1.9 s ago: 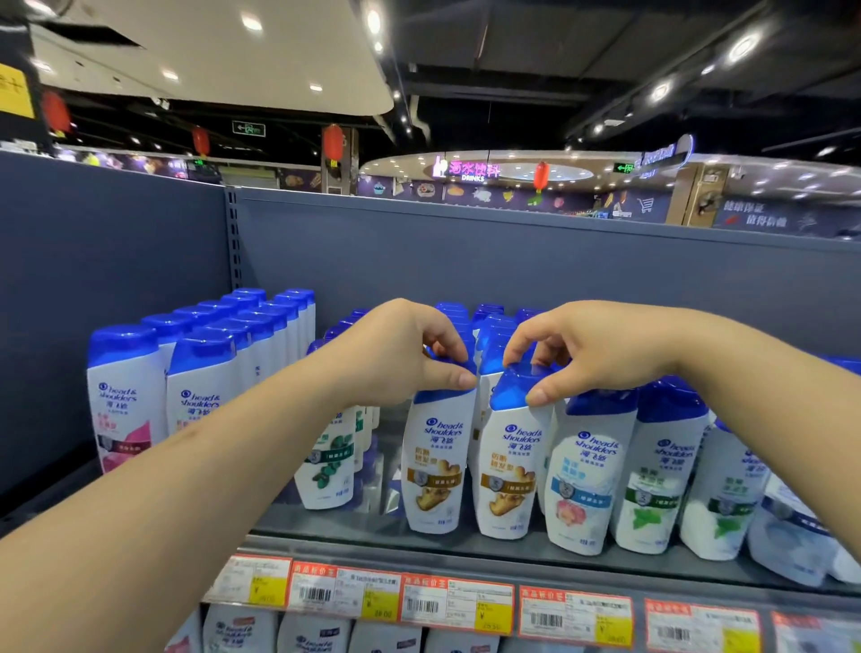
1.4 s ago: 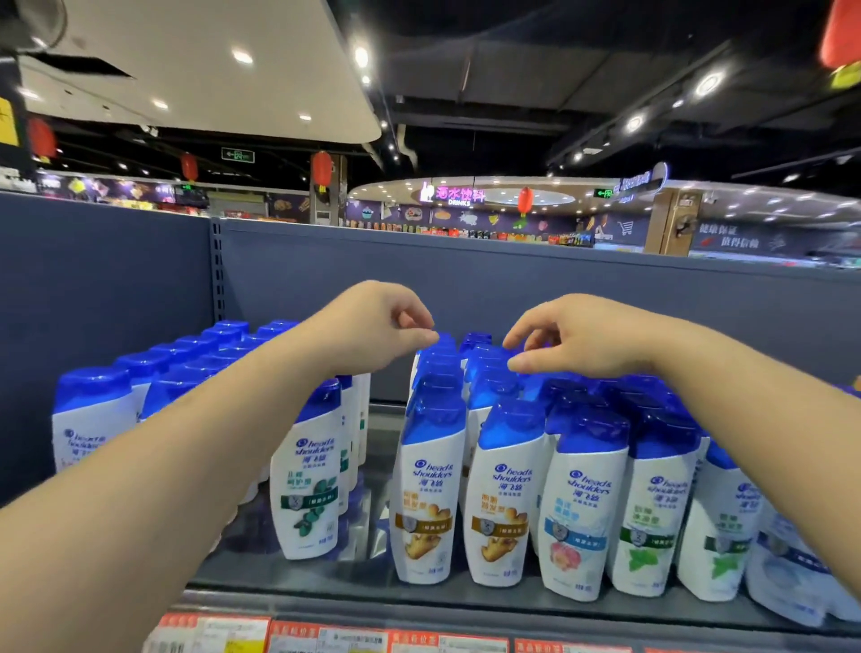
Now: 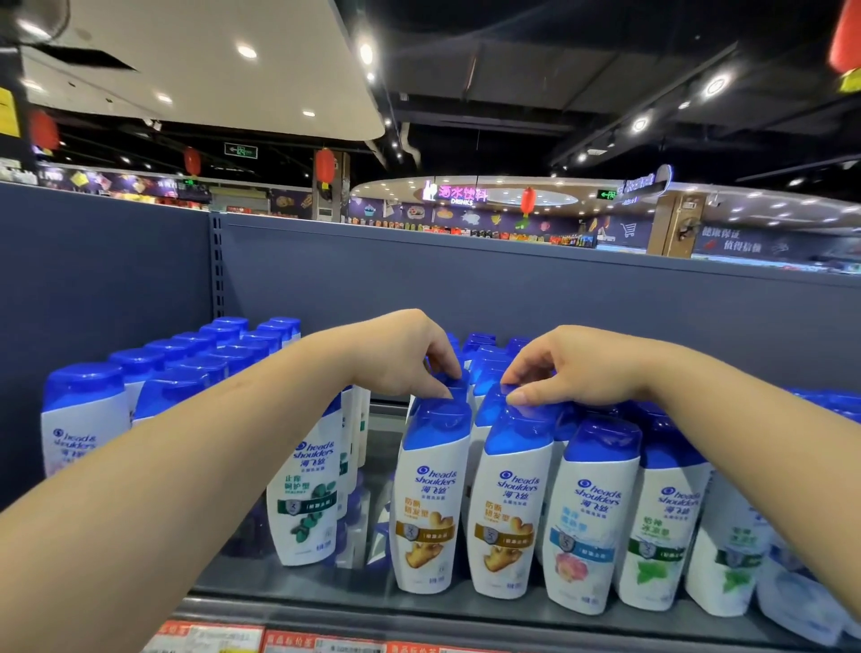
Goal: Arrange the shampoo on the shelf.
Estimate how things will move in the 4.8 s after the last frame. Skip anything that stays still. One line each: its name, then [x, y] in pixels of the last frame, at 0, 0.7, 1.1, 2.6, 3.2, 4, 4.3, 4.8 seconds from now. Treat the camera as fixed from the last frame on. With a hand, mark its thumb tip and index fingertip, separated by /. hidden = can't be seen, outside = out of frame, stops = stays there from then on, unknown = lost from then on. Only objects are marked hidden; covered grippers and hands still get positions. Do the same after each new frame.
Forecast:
left hand: [453, 390]/[464, 376] [462, 378]/[464, 366] [443, 376]/[459, 368] [442, 372]/[447, 369] [435, 377]/[445, 366] [434, 376]/[443, 363] [439, 348]/[437, 351] [435, 351]/[443, 347]
right hand: [505, 398]/[499, 389] [494, 380]/[487, 365] [504, 383]/[493, 372] [467, 378]/[459, 362] [448, 378]/[442, 363] [473, 361]/[461, 346] [527, 361]/[521, 362] [493, 361]/[485, 343]

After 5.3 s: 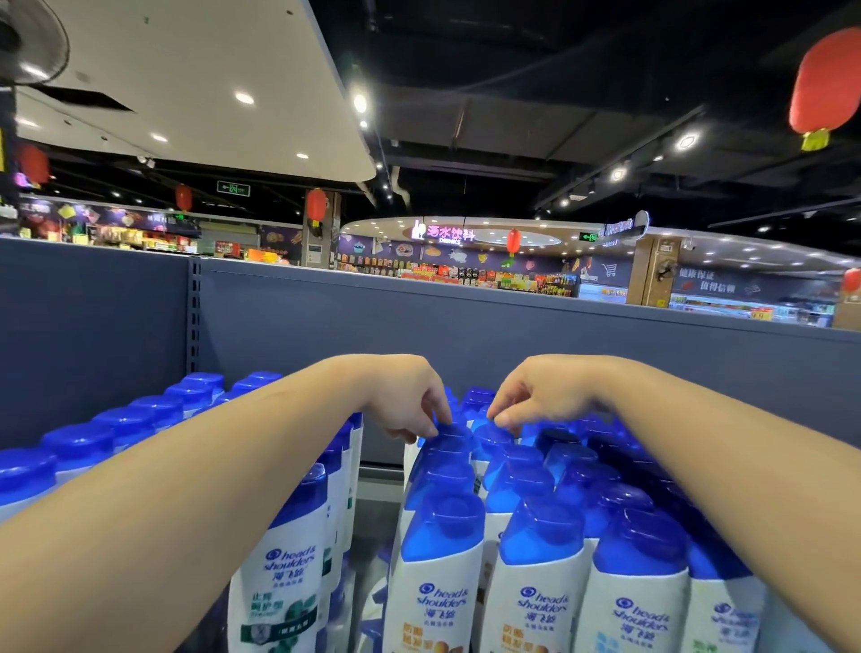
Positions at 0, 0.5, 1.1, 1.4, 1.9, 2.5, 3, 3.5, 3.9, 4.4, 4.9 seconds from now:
white shampoo bottle with blue cap and ginger label: [436, 592] [436, 592] [436, 592] [436, 592] [436, 592] [436, 592] [436, 592] [424, 608] [426, 605] [427, 604] [426, 615]
left hand: [437, 426]/[451, 421] [435, 422]/[451, 420] [434, 423]/[452, 421] [435, 422]/[453, 423] [421, 386]/[434, 394] [429, 408]/[436, 406] [475, 503]/[453, 429] [510, 542]/[464, 422] [455, 577]/[478, 490] [449, 564]/[468, 466] [266, 523]/[294, 465]
right hand: [495, 419]/[489, 422] [477, 427]/[508, 428] [511, 438]/[478, 425] [507, 444]/[481, 431] [493, 423]/[486, 407] [510, 416]/[480, 410] [532, 451]/[516, 448] [538, 449]/[516, 438] [566, 565]/[536, 512] [571, 562]/[552, 527] [436, 534]/[422, 495]

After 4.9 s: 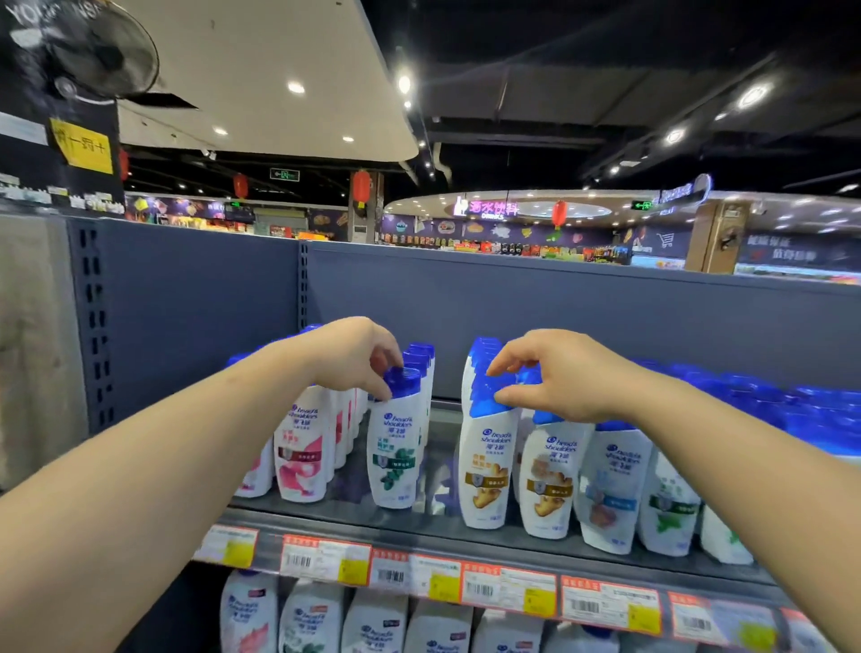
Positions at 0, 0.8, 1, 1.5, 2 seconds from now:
right hand: [493, 389]/[484, 374] [507, 393]/[504, 377] [504, 387]/[500, 371] [498, 396]/[487, 370] [493, 401]/[487, 372]

